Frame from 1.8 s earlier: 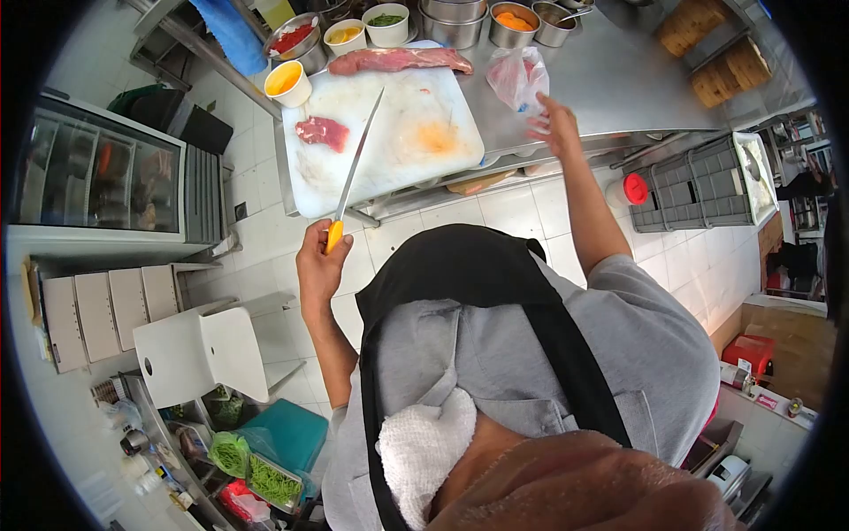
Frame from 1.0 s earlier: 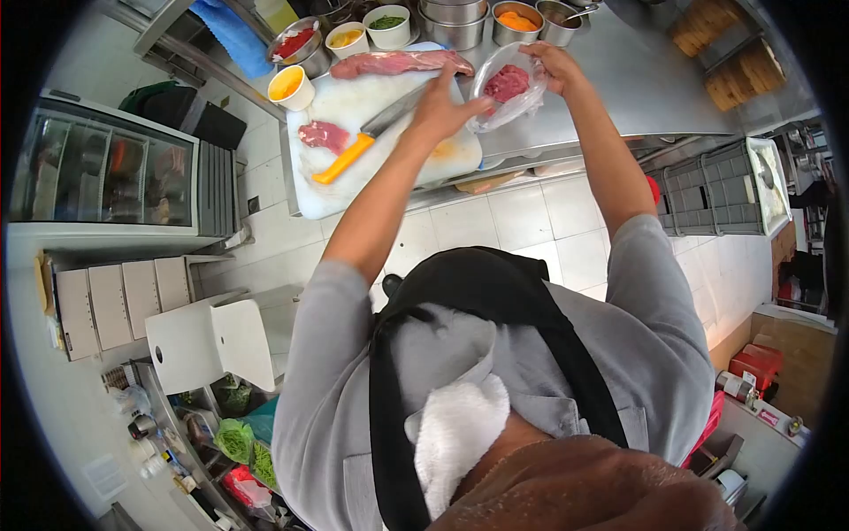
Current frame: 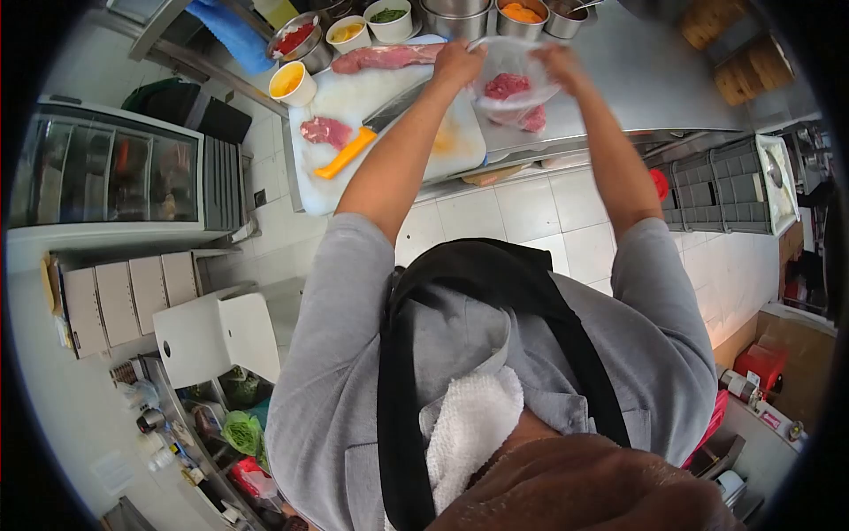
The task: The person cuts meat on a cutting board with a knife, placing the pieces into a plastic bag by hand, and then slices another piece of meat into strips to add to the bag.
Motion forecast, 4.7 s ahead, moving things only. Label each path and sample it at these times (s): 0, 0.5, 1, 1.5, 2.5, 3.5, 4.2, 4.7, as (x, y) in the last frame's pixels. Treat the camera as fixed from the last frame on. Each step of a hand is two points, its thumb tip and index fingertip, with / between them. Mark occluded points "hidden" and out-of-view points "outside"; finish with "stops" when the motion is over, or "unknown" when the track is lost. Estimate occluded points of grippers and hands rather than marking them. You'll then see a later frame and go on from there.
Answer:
yellow-handled knife: (377, 122) (383, 121) (284, 218) (277, 236) (334, 217) (310, 232) (330, 196) (322, 267)
small piece of raw meat: (326, 131) (326, 131) (323, 132) (340, 143) (346, 140) stops
left hand: (488, 56)/(472, 60) (369, 151)/(364, 129) (296, 244)/(287, 234) (282, 259)/(286, 250) (332, 232)/(333, 210) (310, 247)/(306, 226) (330, 209)/(327, 187) (320, 286)/(321, 260)
right hand: (528, 52)/(531, 55) (538, 63)/(534, 54) (333, 148)/(328, 119) (345, 167)/(340, 134) (349, 145)/(351, 114) stops

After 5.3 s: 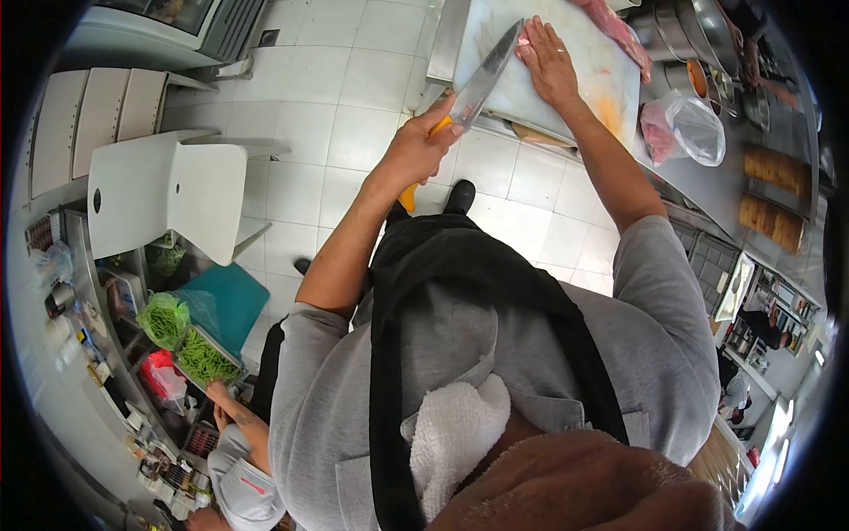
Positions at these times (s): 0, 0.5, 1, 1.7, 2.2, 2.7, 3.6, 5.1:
yellow-handled knife: (464, 109) (476, 92) (468, 101) (489, 76) (500, 68) (505, 76) (430, 159) (545, 44)
small piece of raw meat: (524, 42) (520, 41) (521, 43) (523, 38) (523, 36) (521, 38) (531, 54) (552, 81)
left hand: (461, 129)/(450, 100) (476, 112)/(466, 86) (466, 122)/(454, 96) (490, 90)/(475, 66) (501, 88)/(488, 63) (508, 96)/(492, 70) (429, 187)/(415, 150) (505, 55)/(528, 39)
right hand: (523, 47)/(527, 20) (520, 48)/(524, 20) (522, 47)/(523, 19) (523, 46)/(525, 19) (521, 45)/(523, 16) (525, 46)/(523, 18) (520, 56)/(508, 31) (564, 61)/(569, 59)

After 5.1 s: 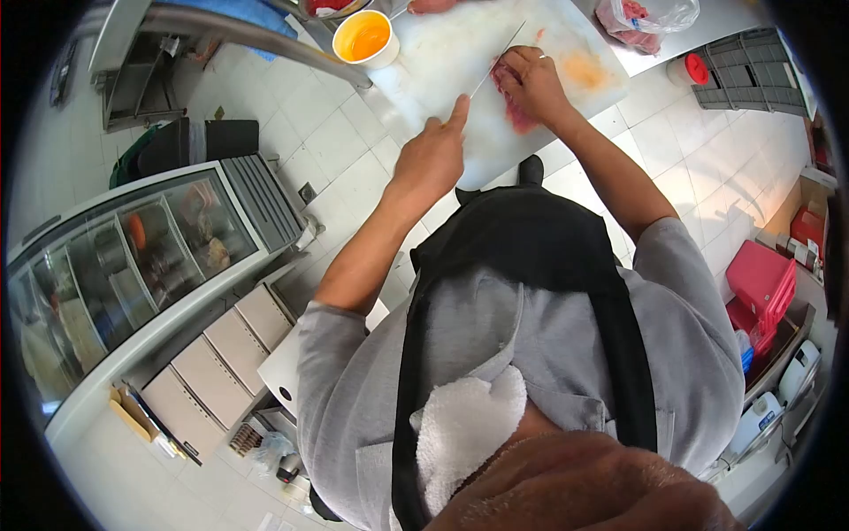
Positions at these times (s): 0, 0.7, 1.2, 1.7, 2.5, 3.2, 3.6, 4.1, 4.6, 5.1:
yellow-handled knife: (474, 90) (501, 50) (497, 53) (495, 64) (509, 58) (497, 98) (499, 88) (503, 99) (503, 107) (509, 109)
left hand: (461, 139)/(459, 100) (491, 74)/(491, 38) (491, 81)/(487, 43) (487, 99)/(483, 59) (503, 85)/(500, 48) (488, 142)/(488, 92) (495, 129)/(490, 79) (490, 146)/(490, 98) (493, 150)/(491, 109) (500, 155)/(499, 112)
right hand: (503, 71)/(504, 63) (509, 74)/(507, 61) (509, 69)/(510, 56) (517, 72)/(515, 56) (514, 80)/(513, 68) (524, 82)/(524, 73) (529, 83)/(529, 68) (525, 96)/(526, 83) (526, 95)/(527, 81) (530, 98)/(532, 87)

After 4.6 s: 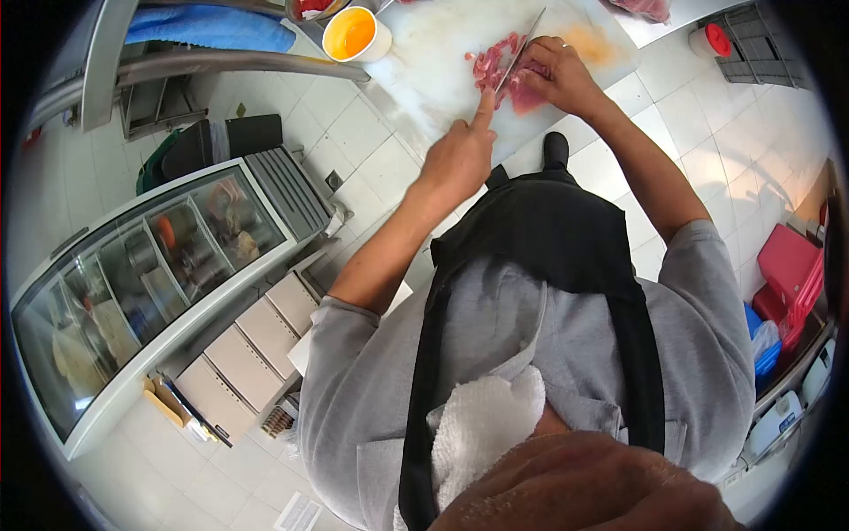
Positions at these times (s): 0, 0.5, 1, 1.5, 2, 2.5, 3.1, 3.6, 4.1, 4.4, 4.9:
yellow-handled knife: (497, 89) (506, 90) (517, 76) (532, 57) (541, 46) (541, 54) (525, 98) (527, 75) (539, 43) (532, 97) (528, 93)
small piece of raw meat: (511, 73) (508, 72) (505, 68) (499, 66) (496, 60) (498, 63) (511, 69) (508, 67) (500, 57) (508, 65) (506, 65)
left hand: (491, 135)/(486, 92) (499, 139)/(496, 95) (515, 122)/(507, 82) (527, 100)/(518, 57) (528, 78)/(521, 37) (539, 92)/(528, 50) (519, 149)/(508, 101) (523, 115)/(514, 68) (541, 75)/(534, 35) (525, 149)/(517, 101) (523, 137)/(514, 91)
right hand: (524, 74)/(524, 59) (528, 77)/(529, 64) (532, 79)/(533, 66) (535, 77)/(536, 63) (540, 83)/(540, 69) (543, 81)/(541, 69) (548, 81)/(548, 69) (553, 84)/(555, 73) (552, 80)/(550, 69) (555, 86)/(552, 76) (561, 82)/(558, 73)

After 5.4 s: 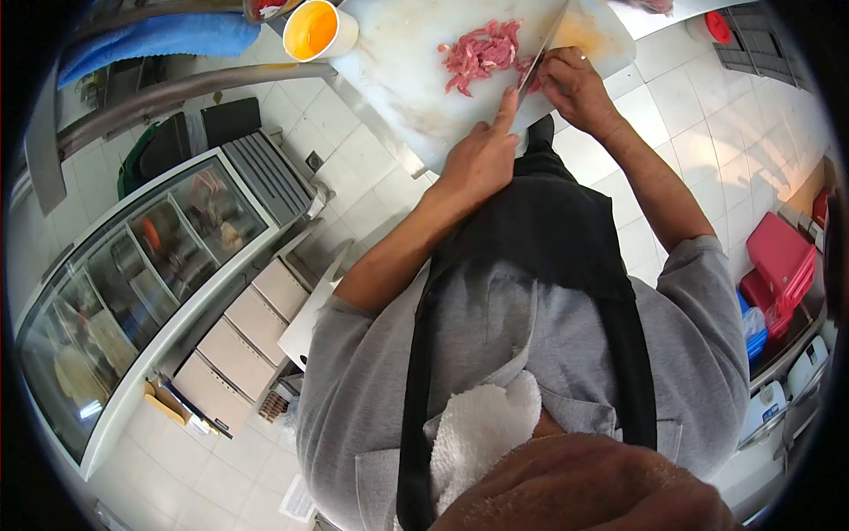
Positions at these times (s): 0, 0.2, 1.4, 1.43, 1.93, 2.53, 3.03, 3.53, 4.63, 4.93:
yellow-handled knife: (521, 93) (538, 44) (404, 206) (404, 206) (405, 222) (416, 217) (446, 185) (455, 184) (459, 186) (504, 169)
clear plastic bag of meat: (647, 5) (647, 5) (647, 5) (647, 5) (647, 5) (647, 5) (647, 5) outside outside outside
small piece of raw meat: (484, 54) (482, 53) (465, 63) (460, 67) (445, 91) outside outside outside stops
left hand: (514, 137)/(507, 88) (525, 90)/(515, 46) (427, 258)/(397, 263) (428, 256)/(399, 263) (429, 259)/(404, 266) (439, 260)/(417, 267) (459, 237)/(433, 242) (470, 228)/(443, 227) (478, 228)/(464, 215) (511, 200)/(498, 175)
right hand: (545, 76)/(542, 72) (538, 77)/(536, 73) (471, 74)/(451, 16) (464, 81)/(443, 24) (446, 116)/(417, 85) outside outside outside (532, 20)/outside (556, 22)/(561, 13)

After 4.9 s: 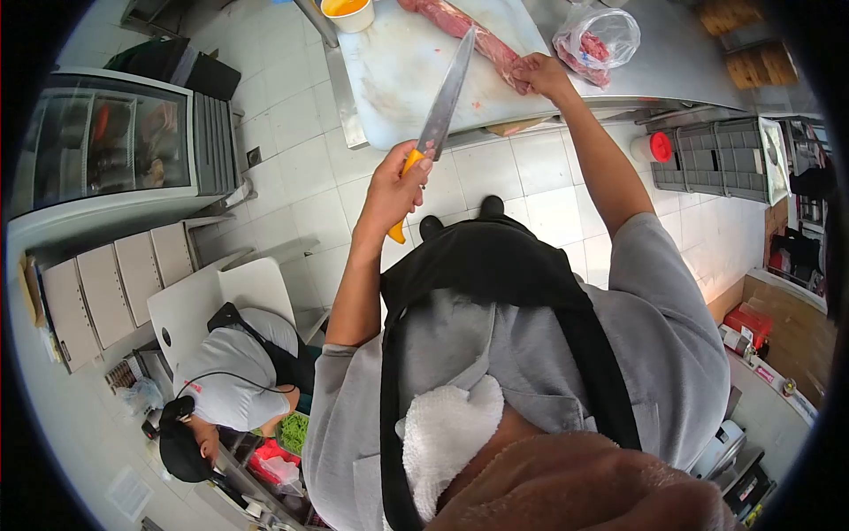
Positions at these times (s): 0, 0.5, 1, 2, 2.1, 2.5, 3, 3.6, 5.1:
yellow-handled knife: (431, 137) (478, 130) (490, 122) (465, 109) (474, 92) (481, 114) (422, 169) (462, 108) (454, 54)
long raw meat tenderloin: (475, 36) (469, 30) (484, 43) (465, 27) (466, 29) (472, 36) (467, 35) (457, 24) (475, 28)
left hand: (429, 159)/(423, 146) (475, 145)/(464, 122) (491, 134)/(482, 110) (465, 122)/(455, 101) (474, 105)/(464, 85) (482, 125)/(472, 103) (423, 197)/(418, 168) (459, 127)/(446, 105) (446, 72)/(443, 46)
right hand: (512, 71)/(518, 69) (517, 71)/(524, 46) (513, 72)/(520, 46) (500, 62)/(506, 34) unknown

